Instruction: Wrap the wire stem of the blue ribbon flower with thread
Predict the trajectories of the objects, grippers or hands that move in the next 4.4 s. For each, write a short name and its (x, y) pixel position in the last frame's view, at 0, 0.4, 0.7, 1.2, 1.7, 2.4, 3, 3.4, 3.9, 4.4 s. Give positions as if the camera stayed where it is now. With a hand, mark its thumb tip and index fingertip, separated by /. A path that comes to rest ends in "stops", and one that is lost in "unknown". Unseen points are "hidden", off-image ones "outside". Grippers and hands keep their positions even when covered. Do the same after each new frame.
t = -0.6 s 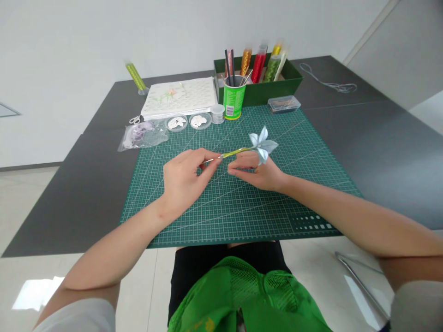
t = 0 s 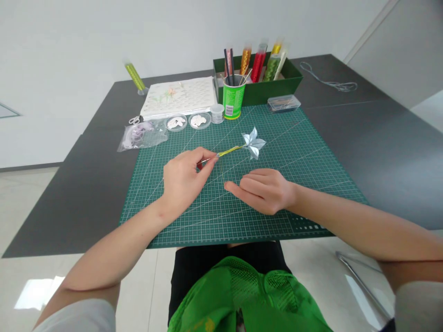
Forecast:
blue ribbon flower with wire stem: (248, 145) (256, 166) (259, 185) (267, 189) (254, 140) (231, 120) (242, 132) (243, 138) (254, 175) (266, 183)
left hand: (212, 158)/(214, 160) (224, 171)/(222, 174) (232, 180)/(226, 182) (233, 181)/(232, 183) (217, 157)/(219, 151) (206, 147)/(210, 140) (213, 155)/(219, 147) (215, 158)/(222, 152) (224, 174)/(225, 175) (232, 179)/(231, 183)
right hand: (232, 189)/(230, 190) (242, 172)/(240, 174) (242, 159)/(242, 163) (239, 155)/(242, 159) (229, 160)/(232, 165) (249, 140)/(245, 138) (224, 166)/(216, 163) (230, 178)/(223, 174) (241, 163)/(243, 169) (241, 162)/(242, 166)

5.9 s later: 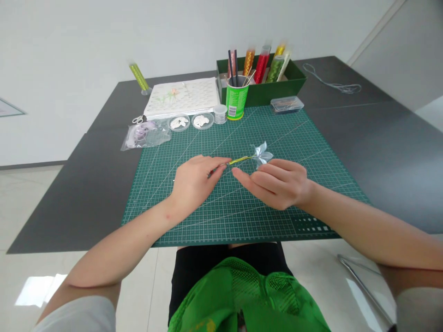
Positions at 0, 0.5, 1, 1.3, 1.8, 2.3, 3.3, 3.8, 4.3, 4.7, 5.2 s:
blue ribbon flower with wire stem: (258, 157) (264, 183) (277, 193) (282, 184) (260, 142) (248, 142) (262, 184) (268, 186) (269, 175) (242, 132) (248, 145)
left hand: (224, 165)/(229, 160) (236, 180)/(234, 180) (239, 186)/(240, 185) (239, 182)/(242, 178) (225, 161)/(230, 155) (220, 160)/(225, 156) (232, 181)/(235, 177) (235, 182)/(236, 182) (232, 176)/(241, 172) (221, 157)/(224, 152) (233, 168)/(236, 163)
right hand: (242, 176)/(233, 186) (243, 166)/(246, 171) (242, 171)/(245, 173) (242, 172)/(243, 174) (230, 168)/(231, 170) (237, 174)/(232, 176) (241, 167)/(247, 175) (241, 172)/(241, 174) (241, 155)/(240, 159) (237, 154)/(235, 150) (238, 148)/(234, 146)

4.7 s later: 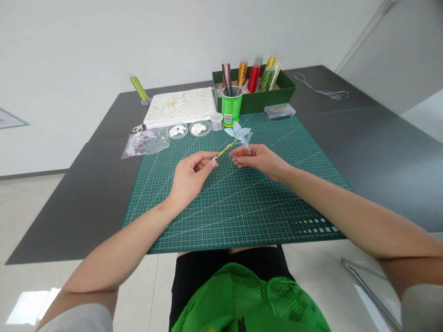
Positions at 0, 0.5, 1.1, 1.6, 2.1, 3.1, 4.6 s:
blue ribbon flower with wire stem: (237, 139) (243, 151) (240, 151) (236, 153) (229, 155) (228, 162) (226, 146)
left hand: (217, 162)/(221, 158) (229, 173)/(232, 169) (227, 173)/(231, 167) (224, 169)/(226, 164) (215, 167)/(217, 162) (221, 179)/(219, 172) (218, 168)/(217, 161)
right hand: (233, 160)/(232, 155) (233, 154)/(230, 152) (232, 156)/(227, 155) (233, 159)/(230, 159) (228, 162)/(228, 157) (228, 170)/(233, 170) (226, 170)/(222, 173)

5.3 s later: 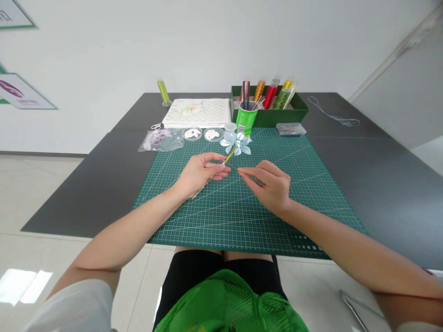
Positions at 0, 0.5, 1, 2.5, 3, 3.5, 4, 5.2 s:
blue ribbon flower with wire stem: (234, 147) (238, 161) (249, 192) (249, 162) stops
left hand: (225, 166)/(228, 160) (222, 171)/(227, 168) (220, 186)/(232, 183) (230, 174)/(236, 167) stops
right hand: (242, 172)/(238, 172) (240, 178)/(239, 182) (241, 177)/(243, 180) (236, 172)/(241, 167) (236, 170)/(244, 176) (237, 170)/(241, 170) stops

